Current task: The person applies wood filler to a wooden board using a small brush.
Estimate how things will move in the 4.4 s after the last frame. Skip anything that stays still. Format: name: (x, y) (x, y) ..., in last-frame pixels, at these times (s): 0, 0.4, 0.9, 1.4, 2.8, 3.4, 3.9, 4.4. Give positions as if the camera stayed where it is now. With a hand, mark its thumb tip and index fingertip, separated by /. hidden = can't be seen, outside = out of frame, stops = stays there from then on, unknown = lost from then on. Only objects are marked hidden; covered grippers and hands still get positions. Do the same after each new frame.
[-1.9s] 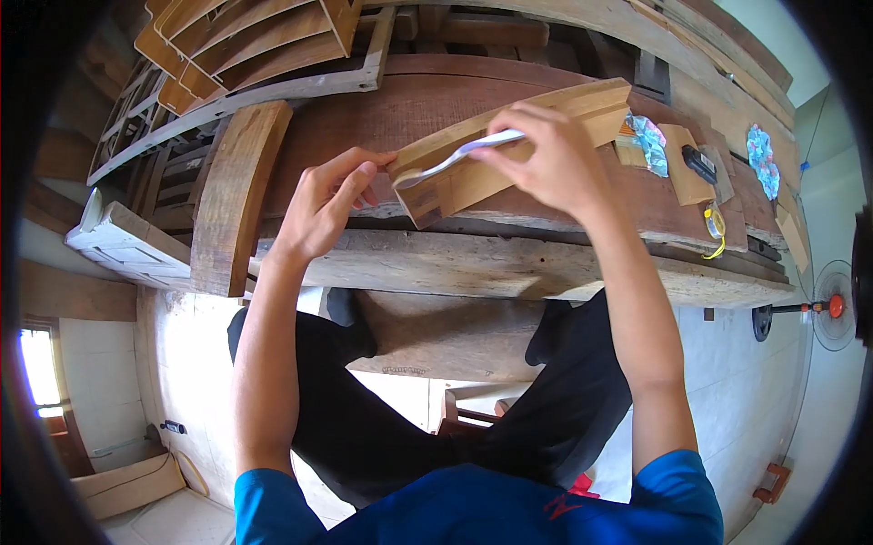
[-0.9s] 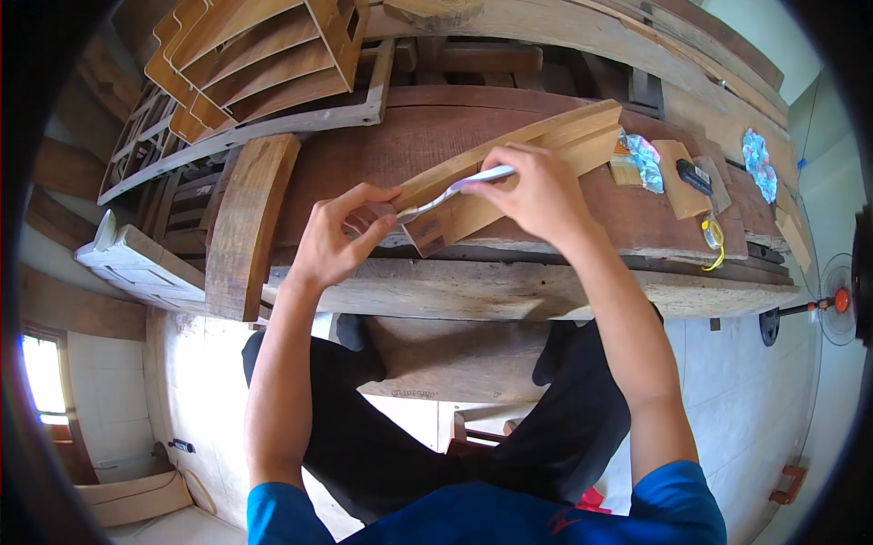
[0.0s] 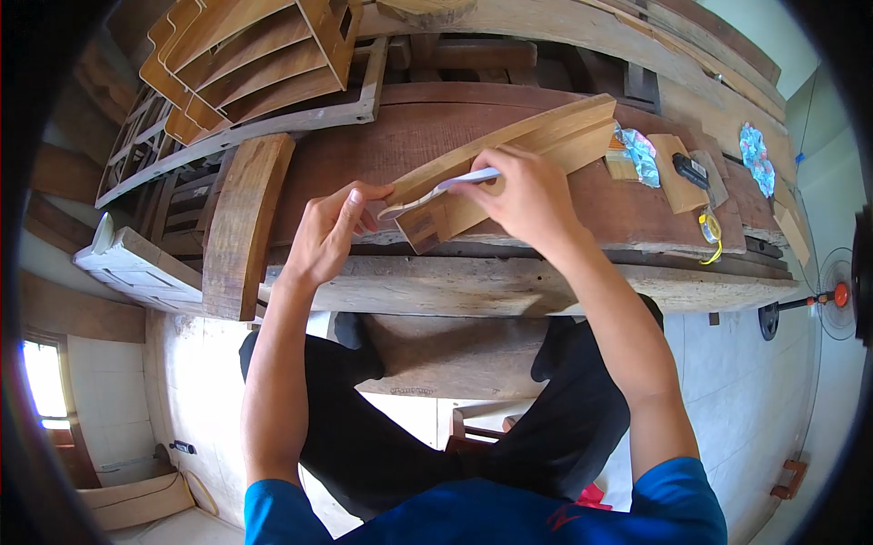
white and purple toothbrush: (443, 188) (470, 167) (454, 191) (468, 189) (472, 167) (470, 171) (450, 190) (460, 178)
left hand: (364, 186)/(388, 191) (363, 190)/(385, 190) (370, 194)/(386, 189) (374, 197)/(387, 192) (384, 197)/(382, 181) (376, 196)/(381, 178) stops
right hand: (454, 187)/(485, 175) (476, 170)/(504, 168) (462, 188)/(494, 179) (475, 190)/(508, 183) (479, 171)/(501, 166) (480, 176)/(503, 174) (458, 195)/(481, 190) (470, 186)/(492, 186)

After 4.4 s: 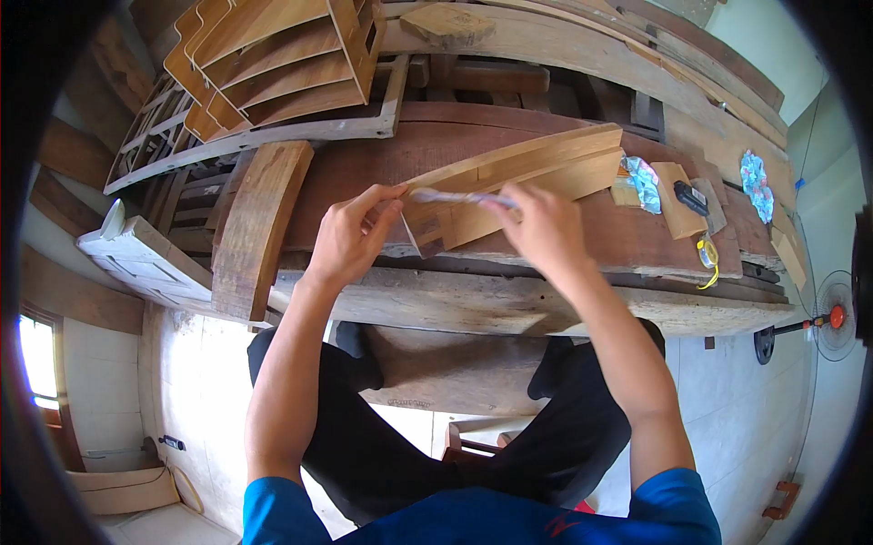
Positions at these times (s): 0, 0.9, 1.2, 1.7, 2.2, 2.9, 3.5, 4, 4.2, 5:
white and purple toothbrush: (475, 198) (458, 210) (455, 211) (472, 197) (474, 195) (484, 190) (478, 193) (463, 204) (456, 223) (453, 224)
right hand: (484, 206)/(504, 207) (466, 218)/(489, 218) (460, 218)/(485, 217) (480, 206)/(503, 213) (481, 204)/(500, 211) (490, 200)/(508, 209) (482, 208)/(502, 213) (471, 216)/(489, 219) (465, 227)/(484, 228) (462, 226)/(482, 228)

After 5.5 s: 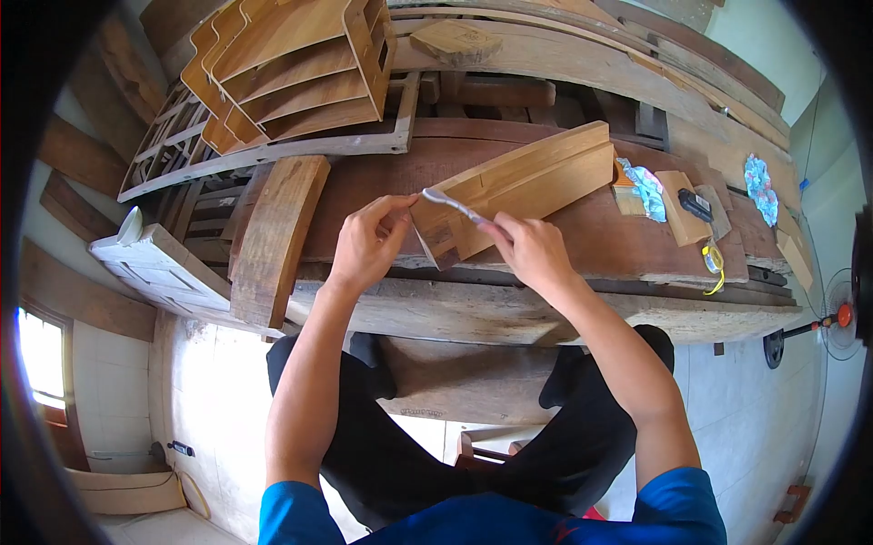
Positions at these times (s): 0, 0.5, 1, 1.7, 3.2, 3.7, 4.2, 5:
white and purple toothbrush: (475, 217) (474, 223) (467, 238) (477, 221) (462, 240) (477, 221) (466, 228) (470, 238)
right hand: (484, 230)/(502, 236) (480, 234)/(492, 236) (476, 240)/(491, 242) (480, 238)/(493, 243) (471, 246)/(489, 250) (483, 235)/(500, 241) (476, 237)/(492, 242) (479, 242)/(494, 246)

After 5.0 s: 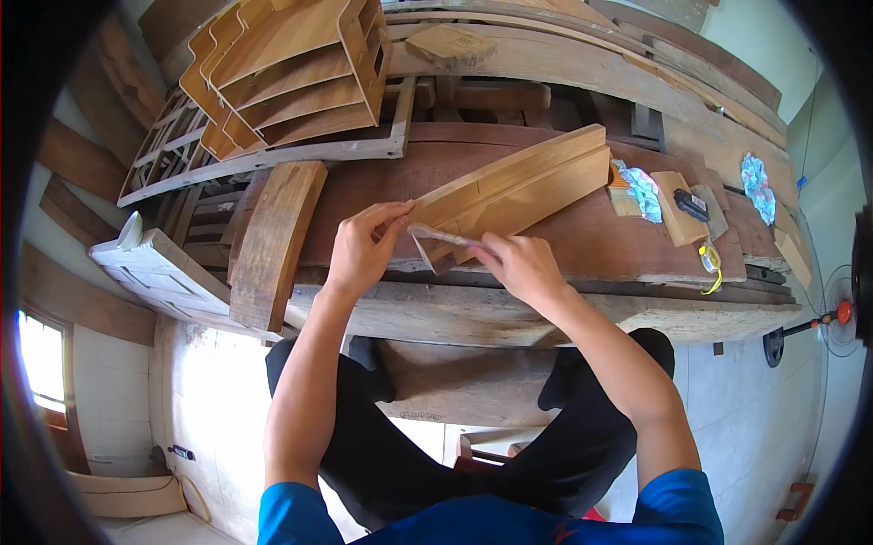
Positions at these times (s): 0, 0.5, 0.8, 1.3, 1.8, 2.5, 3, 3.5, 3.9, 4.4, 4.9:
white and purple toothbrush: (465, 241) (477, 225) (470, 231) (476, 221) (466, 238) (474, 229) (480, 220) (474, 224) (485, 222) (488, 217) (480, 225)
right hand: (475, 245)/(489, 249) (481, 237)/(499, 245) (477, 243)/(496, 244) (481, 242)/(494, 247) (477, 242)/(492, 245) (483, 233)/(499, 240) (487, 231)/(503, 237) (483, 235)/(495, 241) (489, 236)/(500, 243) (495, 228)/(508, 237) (488, 236)/(503, 244)

